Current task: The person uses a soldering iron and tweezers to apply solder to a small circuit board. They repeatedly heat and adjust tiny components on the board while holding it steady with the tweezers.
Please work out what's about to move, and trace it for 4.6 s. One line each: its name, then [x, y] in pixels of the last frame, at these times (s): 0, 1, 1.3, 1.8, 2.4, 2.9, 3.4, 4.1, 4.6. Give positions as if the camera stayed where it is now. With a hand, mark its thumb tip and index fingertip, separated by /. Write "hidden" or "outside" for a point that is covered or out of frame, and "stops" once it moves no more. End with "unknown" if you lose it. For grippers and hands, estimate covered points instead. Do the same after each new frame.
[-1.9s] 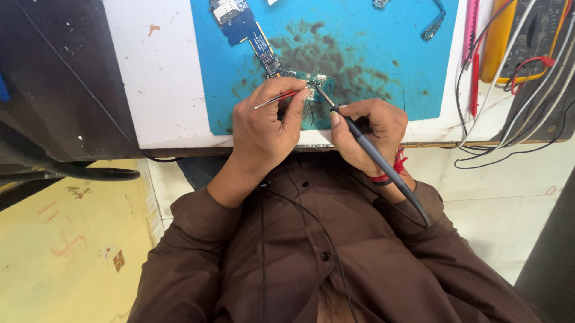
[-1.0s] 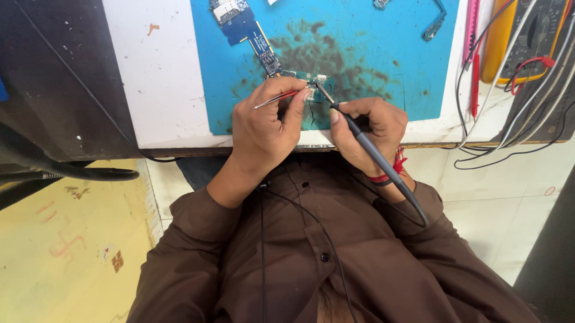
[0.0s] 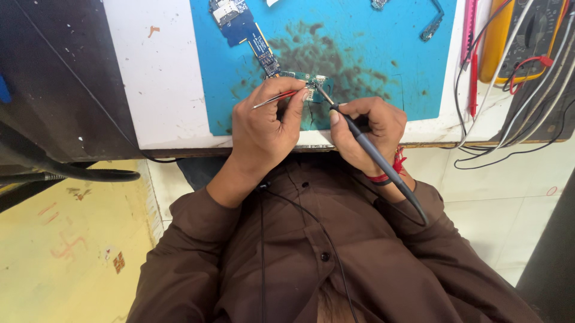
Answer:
red tweezers: [279, 97] [280, 97] [280, 97] [281, 96] [263, 160] [240, 241] [268, 117] [267, 125] [276, 106]
left hand: [306, 92]/[297, 85] [306, 92]/[298, 85] [306, 92]/[298, 85] [307, 92]/[298, 85] [164, 161]/[169, 148] [174, 195]/[183, 167] [298, 110]/[292, 89] [301, 110]/[294, 92] [306, 96]/[301, 79]

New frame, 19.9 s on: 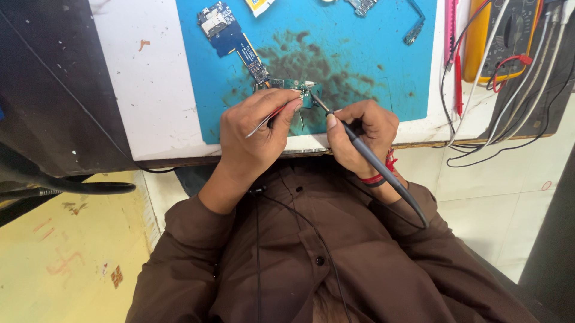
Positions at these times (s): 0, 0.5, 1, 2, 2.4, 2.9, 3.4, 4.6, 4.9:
grey soldering iron: [361, 145] [361, 145] [361, 146] [360, 145] [360, 144] [360, 143] [362, 146] [330, 122] [366, 131]
red tweezers: [271, 117] [271, 116] [271, 116] [272, 117] [272, 116] [271, 116] [271, 115] [241, 119] [265, 127]
left hand: [299, 101]/[295, 95] [299, 101]/[295, 95] [299, 101]/[294, 95] [300, 101]/[296, 95] [299, 100]/[295, 94] [299, 101]/[294, 95] [299, 101]/[295, 95] [268, 104]/[266, 95] [296, 109]/[291, 95]
right hand: [332, 115]/[342, 116] [332, 114]/[342, 116] [332, 115]/[342, 117] [332, 114]/[341, 116] [332, 115]/[343, 115] [332, 114]/[341, 114] [334, 115]/[344, 115] [305, 102]/[315, 76] [342, 101]/[359, 80]

